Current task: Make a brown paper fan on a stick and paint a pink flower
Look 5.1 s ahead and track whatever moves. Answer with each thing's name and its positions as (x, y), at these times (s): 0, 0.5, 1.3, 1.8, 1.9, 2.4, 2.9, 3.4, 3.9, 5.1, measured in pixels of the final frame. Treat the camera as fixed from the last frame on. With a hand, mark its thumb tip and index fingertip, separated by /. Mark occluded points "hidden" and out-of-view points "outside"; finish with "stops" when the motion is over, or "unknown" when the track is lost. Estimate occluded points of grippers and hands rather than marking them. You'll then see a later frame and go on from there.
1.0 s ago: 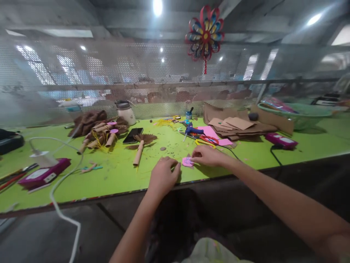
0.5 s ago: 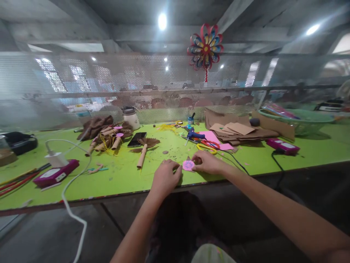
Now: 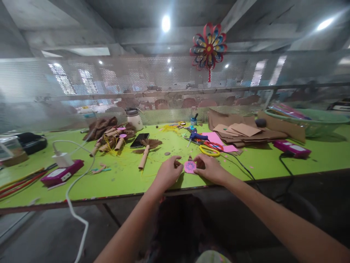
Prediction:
pink paper flower: (190, 167) (189, 164) (170, 142) (166, 140) (165, 140) (164, 140) (171, 146) (178, 159) (179, 161) (180, 153)
metal scraper: (190, 159) (190, 159) (186, 149) (185, 151) (185, 152) (183, 142) (182, 134) (180, 138) stops
left hand: (182, 166)/(182, 159) (183, 163)/(185, 158) (167, 144)/(168, 139) (166, 142)/(168, 132) (164, 142)/(167, 132) (163, 142)/(166, 131) (168, 148)/(172, 138) (172, 156)/(181, 142) (174, 157)/(184, 143) (147, 139)/(149, 139)
right hand: (195, 171)/(194, 164) (194, 158)/(194, 154) (190, 143)/(193, 147) (189, 143)/(192, 147) (189, 144)/(192, 148) (187, 136)/(188, 139) (182, 131)/(183, 133) (181, 155)/(186, 156) (180, 155)/(184, 156) (182, 149)/(186, 151)

